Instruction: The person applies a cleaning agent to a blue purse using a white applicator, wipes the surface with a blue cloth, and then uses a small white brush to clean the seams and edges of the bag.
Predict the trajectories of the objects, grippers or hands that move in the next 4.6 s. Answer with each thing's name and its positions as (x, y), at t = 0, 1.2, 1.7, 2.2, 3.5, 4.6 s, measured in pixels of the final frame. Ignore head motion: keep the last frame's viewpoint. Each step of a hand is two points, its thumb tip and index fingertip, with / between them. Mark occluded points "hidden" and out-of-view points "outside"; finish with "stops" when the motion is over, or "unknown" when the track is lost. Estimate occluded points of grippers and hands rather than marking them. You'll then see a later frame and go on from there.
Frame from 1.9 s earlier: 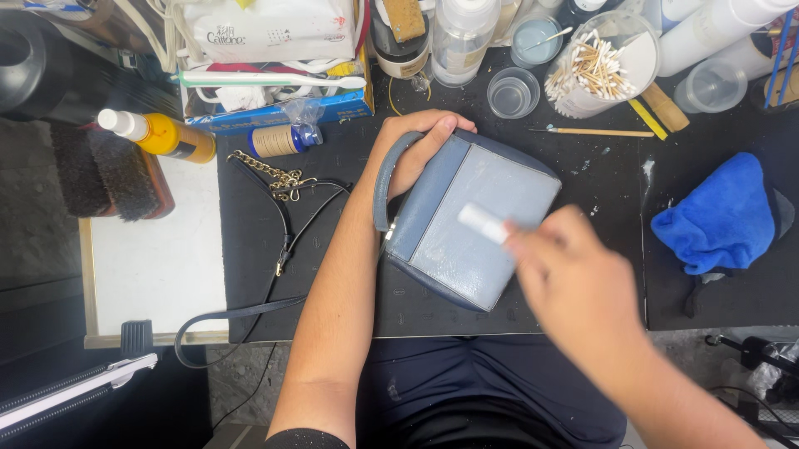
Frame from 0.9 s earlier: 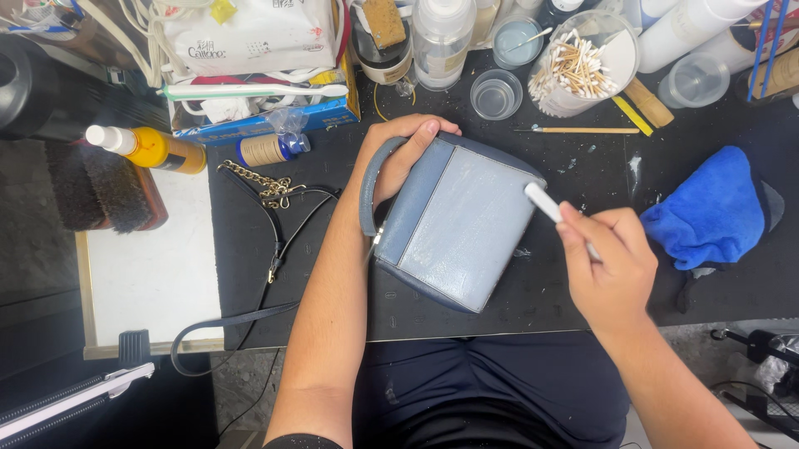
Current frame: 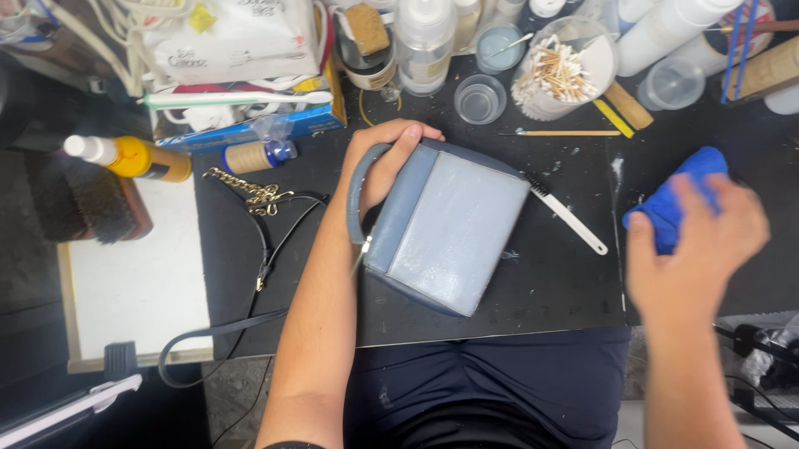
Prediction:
blue leather purse: (446, 226) (426, 235) (442, 225) (444, 220) (444, 228) (443, 228)
blue microfiber cloth: (674, 197) (460, 184) (428, 232) (449, 296) (502, 308) (481, 326)
right hand: (629, 223)/(666, 194) (441, 237)/(443, 169) (419, 296)/(399, 235) (476, 338)/(444, 327) (541, 341)/(522, 323) (485, 337)/(478, 316)

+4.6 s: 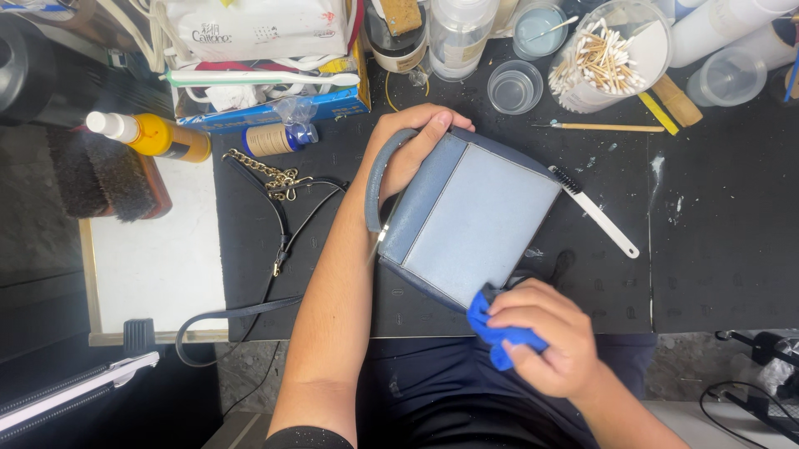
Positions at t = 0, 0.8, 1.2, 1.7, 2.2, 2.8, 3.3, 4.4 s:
blue leather purse: (468, 220) (484, 207) (478, 202) (480, 205) (464, 205) (479, 215) (478, 218) (486, 233)
blue microfiber cloth: (502, 324) (677, 219) stops
left hand: (450, 115)/(467, 123) (383, 130)/(422, 136) (373, 137)/(413, 140) (374, 148)/(415, 148) (346, 116)/(392, 126) (379, 139)/(421, 148) (376, 135)/(419, 147) (416, 191)/(421, 145)
right hand: (506, 336)/(501, 314) (554, 246)/(625, 168) (485, 250)/(531, 167) (529, 238)/(540, 176) (498, 276)/(538, 175) (536, 246)/(526, 188) (492, 277)/(515, 191) (535, 250)/(523, 188)

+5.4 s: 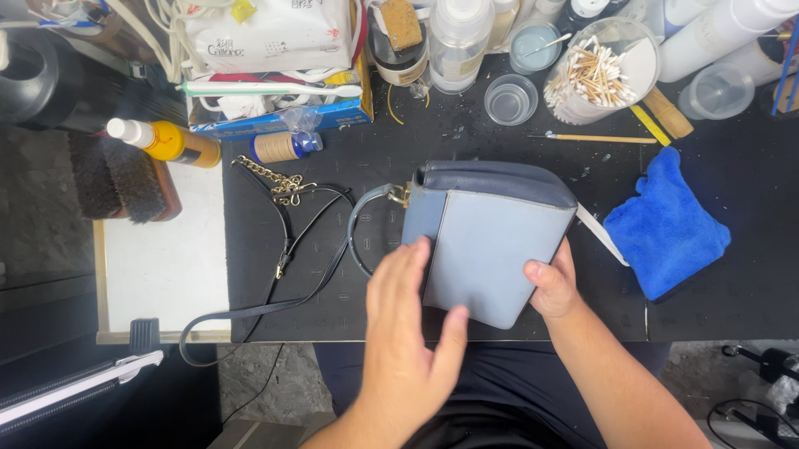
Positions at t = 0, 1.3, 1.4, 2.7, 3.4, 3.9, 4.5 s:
blue leather purse: (487, 241) (485, 252) (483, 254) (471, 245) (456, 223) stops
folded white paper: hidden hidden hidden (411, 268) (462, 261) (456, 249) (467, 257)
left hand: (460, 313)/(420, 246) (445, 301)/(455, 245) (438, 296)/(463, 251) (414, 272)/(406, 242) (445, 266)/(433, 265) (458, 279)/(431, 280) (456, 263)/(452, 241)
right hand: (529, 264)/(513, 200) (536, 267)/(509, 204) (538, 267)/(509, 205) (525, 247)/(552, 173) (470, 289)/(486, 243) (487, 269)/(484, 247) (489, 277)/(497, 236)

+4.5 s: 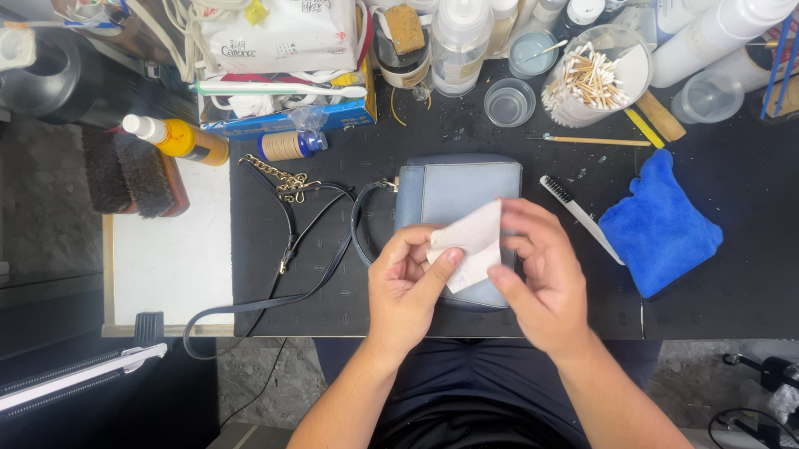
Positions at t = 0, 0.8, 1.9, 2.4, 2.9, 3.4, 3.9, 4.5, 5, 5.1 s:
blue leather purse: (458, 212) (458, 212) (449, 228) (450, 230) (452, 231) (453, 230) (454, 231) (448, 218) (438, 247) (435, 248)
folded white paper: (468, 246) (471, 265) (342, 135) (324, 93) (334, 93) (324, 92) stops
left hand: (457, 253)/(453, 232) (434, 266)/(459, 244) (323, 158)/(317, 152) (299, 98)/(313, 89) (335, 97)/(329, 85) (346, 140)/(340, 122) (430, 233)/(410, 194) (430, 226)/(375, 185) (409, 237)/(398, 182) (390, 267)/(398, 203)
right hand: (489, 266)/(497, 225) (499, 246)/(481, 238) (483, 219)/(500, 171) (500, 208)/(512, 162) (500, 206)/(511, 163) (502, 202)/(512, 161) (491, 246)/(509, 184) (506, 216)/(512, 174) (475, 261)/(496, 151) (476, 248)/(494, 154)

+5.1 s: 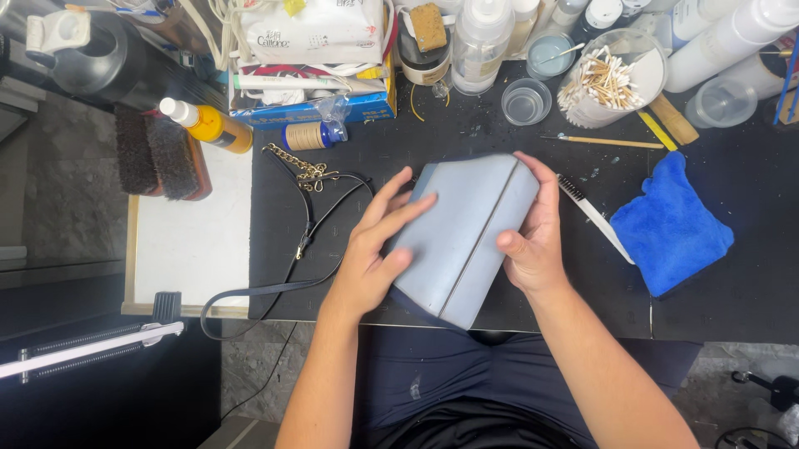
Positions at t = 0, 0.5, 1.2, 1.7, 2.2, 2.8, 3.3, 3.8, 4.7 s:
blue leather purse: (461, 239) (447, 210) (390, 197) (424, 198) (432, 198) (434, 197) stops
small white brush: (595, 217) (595, 217) (584, 207) (552, 129) (540, 115) (536, 117) (539, 119) (542, 125) (541, 142)
left hand: (419, 253)/(426, 195) (424, 243)/(397, 206) (384, 222)/(376, 200) (397, 224)/(377, 200) (412, 232)/(380, 200) (417, 236)/(379, 202) stops
right hand: (501, 240)/(519, 155) (510, 213)/(530, 175) (596, 229)/(601, 223) (570, 157)/(575, 145) (553, 136)/(562, 129) (550, 144)/(560, 129) (552, 145)/(560, 131) (556, 146)/(561, 132) (569, 177)/(578, 154)

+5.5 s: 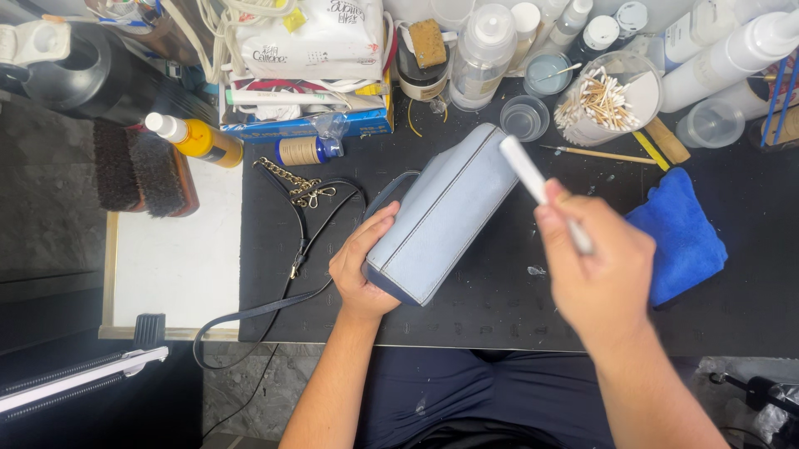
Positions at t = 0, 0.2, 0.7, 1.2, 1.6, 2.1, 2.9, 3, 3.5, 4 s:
blue leather purse: (442, 213) (444, 217) (444, 228) (427, 235) (436, 229) (445, 227) (446, 220) (445, 225) (450, 219) (444, 224)
small white brush: (543, 195) (478, 269) (497, 253) (485, 256) (506, 226) (479, 281) (447, 298) (444, 309) (452, 314) (485, 287)
left hand: (427, 251)/(390, 218) (427, 253)/(392, 218) (444, 271)/(390, 243) (423, 269)/(375, 242) (430, 266)/(387, 236) (435, 268)/(393, 234) (434, 264)/(392, 231) stops
right hand: (544, 207)/(556, 199) (495, 291)/(497, 268) (506, 270)/(508, 258) (489, 270)/(493, 263) (509, 243)/(516, 232) (483, 296)/(486, 289) (464, 313)/(466, 302) (458, 320)/(459, 306) (463, 315)/(468, 312) (481, 297)/(487, 288)

